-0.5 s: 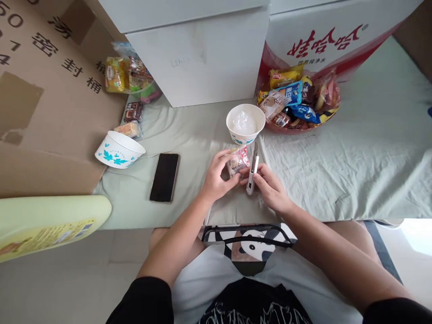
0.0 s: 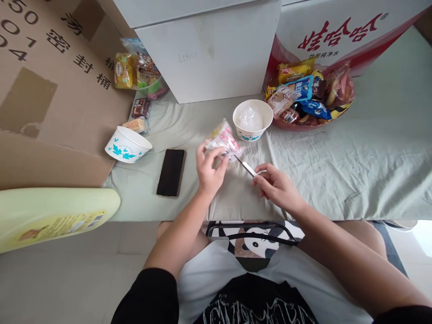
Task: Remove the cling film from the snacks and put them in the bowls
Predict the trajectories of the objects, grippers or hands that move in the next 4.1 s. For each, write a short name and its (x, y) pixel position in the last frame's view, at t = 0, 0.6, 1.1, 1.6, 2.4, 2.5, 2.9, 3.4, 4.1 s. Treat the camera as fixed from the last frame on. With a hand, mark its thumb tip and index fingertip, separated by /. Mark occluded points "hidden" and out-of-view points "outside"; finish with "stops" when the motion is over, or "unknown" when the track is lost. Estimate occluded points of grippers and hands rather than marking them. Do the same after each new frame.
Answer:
red and yellow snack packets: (224, 142) (244, 161) (242, 165) (240, 165) (243, 166) (246, 167) (271, 154) (329, 80) (319, 89)
clear cling film sheet: (223, 143) (238, 167) (234, 175) (233, 180) (237, 181) (240, 181) (234, 168) (225, 164) (229, 187)
white utility knife: (249, 169) (293, 162) stops
left hand: (228, 157)/(224, 150) (226, 159)/(223, 157) (227, 158)/(227, 161) (228, 165)/(230, 158) (233, 164)/(226, 170) (235, 163)/(229, 172) (204, 151)/(204, 159) (198, 150)/(195, 158) (212, 161)/(213, 182)
right hand: (253, 175)/(254, 174) (264, 170)/(258, 154) (268, 171)/(259, 158) (251, 181)/(236, 179) (247, 180)/(250, 166) (244, 183)/(252, 162) (282, 165)/(273, 155) (324, 90)/(344, 66) (254, 179)/(251, 152)

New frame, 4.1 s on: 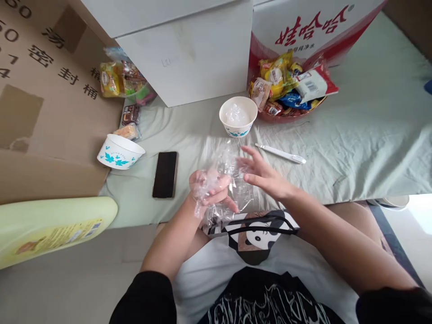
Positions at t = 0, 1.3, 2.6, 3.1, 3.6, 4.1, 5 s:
clear cling film sheet: (221, 183) (238, 171) (251, 221) (241, 176) (245, 176) (245, 169) (240, 171)
left hand: (203, 159)/(206, 179) (208, 156)/(203, 157) (226, 166)/(226, 170) (234, 170)/(235, 165) (218, 162)/(224, 173) (234, 165)/(219, 142) (226, 164)/(225, 169)
right hand: (241, 171)/(239, 147) (276, 157)/(270, 152) (246, 190)/(241, 185) (246, 168)/(244, 167) (260, 165)/(265, 175) (267, 159)/(266, 149) (252, 167)/(257, 165)

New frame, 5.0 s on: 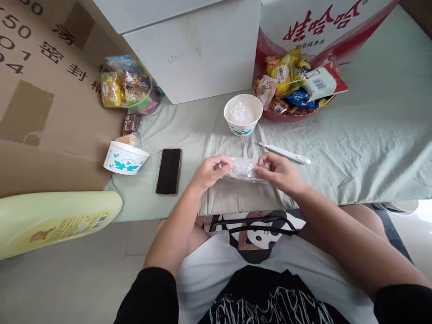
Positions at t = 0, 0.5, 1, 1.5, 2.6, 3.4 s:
clear cling film sheet: (243, 169) (253, 158) (237, 122) (241, 107) stops
red bowl of snacks: (295, 94) (295, 94) (295, 94) (293, 93) (408, 57) hidden
left hand: (229, 162)/(228, 166) (271, 165)/(260, 159) (253, 122)/(251, 125) (235, 124)/(237, 125) (340, 105)/(338, 97) (340, 101)/(340, 97)
right hand: (256, 165)/(260, 163) (274, 168)/(266, 164) (292, 138)/(286, 137) (286, 120)/(286, 121) (394, 83)/(387, 89) unknown

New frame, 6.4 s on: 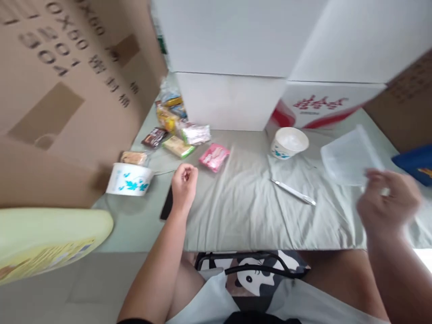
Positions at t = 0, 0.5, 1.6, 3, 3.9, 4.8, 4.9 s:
white utility knife: (294, 193) (293, 190) (278, 183) (308, 188) stops
pink wafer packets: (214, 157) (223, 155) (258, 179) (266, 190) (267, 194) (247, 189) (246, 188)
clear cling film sheet: (214, 157) (223, 155) (256, 179) (263, 189) (254, 196) (239, 176) (239, 176)
left hand: (197, 169)/(196, 173) (223, 165)/(223, 154) (259, 183)/(244, 164) (259, 192)/(254, 183) (240, 186)/(238, 192) (223, 179)/(220, 186) (225, 181)/(221, 187)

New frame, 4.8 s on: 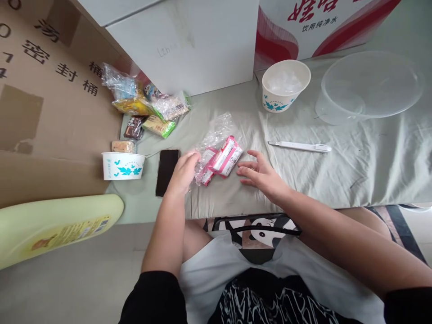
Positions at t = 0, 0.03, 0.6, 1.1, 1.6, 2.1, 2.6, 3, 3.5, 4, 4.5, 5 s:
pink wafer packets: (221, 159) (221, 159) (245, 162) (285, 145) (388, 76) (399, 53) (367, 85) (373, 81) (389, 78) stops
clear cling film sheet: (213, 147) (213, 146) (238, 168) (200, 164) (226, 156) (213, 147) (217, 151) (218, 154) (226, 170) (218, 156) (236, 143) (244, 146)
left hand: (197, 153)/(194, 161) (199, 155)/(196, 162) (218, 151)/(215, 170) (178, 142)/(187, 156) (200, 143)/(197, 160) (196, 144)/(195, 157) (200, 145)/(198, 157) (196, 145)/(196, 159) (200, 150)/(201, 169) (193, 150)/(198, 168) (191, 157)/(187, 152) (206, 161)/(206, 163)
right hand: (236, 167)/(244, 151) (235, 166)/(244, 151) (241, 158)/(235, 157) (281, 139)/(280, 141) (368, 68)/(403, 64) (400, 30)/(416, 32) (355, 78)/(382, 71) (362, 78)/(379, 56) (262, 175)/(248, 151) (240, 176)/(230, 166) (295, 148)/(283, 148) (297, 142)/(290, 144)

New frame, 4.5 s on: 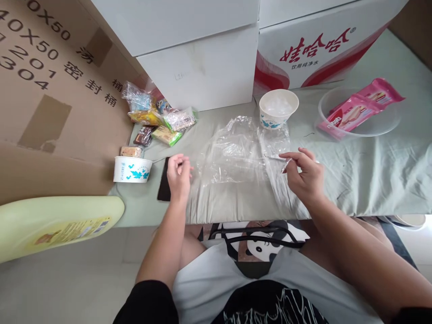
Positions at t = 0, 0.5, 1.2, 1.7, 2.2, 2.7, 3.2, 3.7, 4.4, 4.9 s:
clear cling film sheet: (236, 153) (243, 156) (249, 165) (237, 174) (240, 189) (244, 162) (239, 169) (240, 169) (245, 179) (252, 179)
left hand: (195, 164)/(192, 160) (208, 167)/(208, 170) (214, 161)/(211, 154) (219, 169)/(215, 149) (232, 177)/(221, 151) (233, 166)/(236, 165) (228, 167)/(230, 163) (221, 177)/(226, 173) (236, 175)/(233, 171) (229, 171)/(229, 177)
right hand: (286, 160)/(276, 160) (288, 155)/(282, 157) (286, 159)/(287, 153) (255, 192)/(252, 190) (249, 184)/(251, 183) (251, 172)/(253, 169) (259, 166)/(257, 159) (258, 179)/(252, 170) (253, 179)/(257, 182) (266, 175)/(266, 175)

